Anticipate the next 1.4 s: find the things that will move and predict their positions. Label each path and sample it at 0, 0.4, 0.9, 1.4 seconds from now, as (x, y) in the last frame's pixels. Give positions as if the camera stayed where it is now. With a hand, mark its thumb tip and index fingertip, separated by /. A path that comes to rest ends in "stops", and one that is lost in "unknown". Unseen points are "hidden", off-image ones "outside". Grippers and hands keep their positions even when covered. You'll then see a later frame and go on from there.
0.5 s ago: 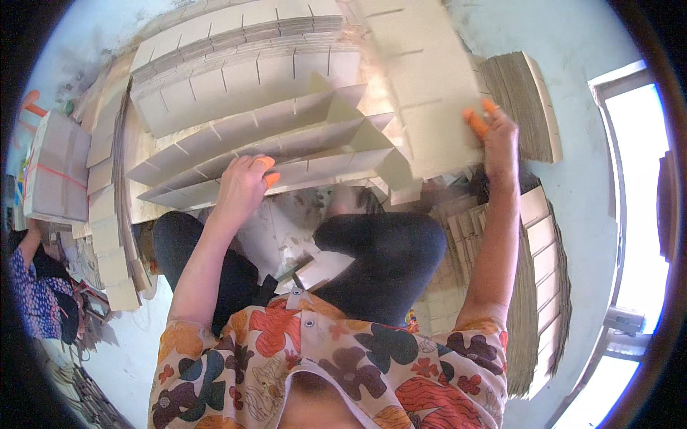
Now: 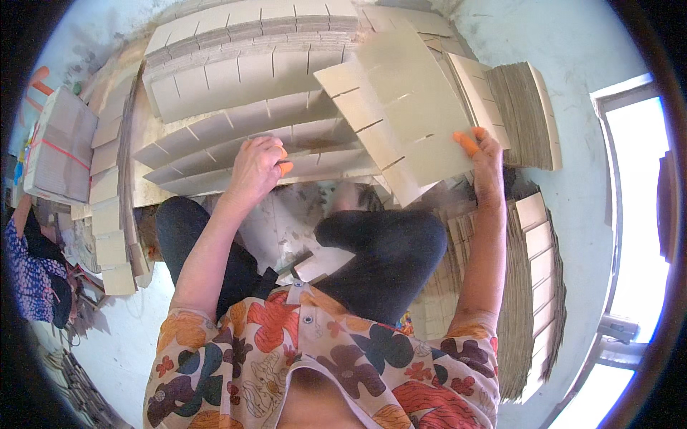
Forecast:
slotted cardboard divider sheet: (399, 113) (360, 104) stops
left hand: (287, 166)/(282, 156) (310, 166)/(309, 153) stops
right hand: (457, 135)/(461, 132) (407, 140)/(412, 105) (408, 141)/(411, 107) (400, 147)/(403, 114)

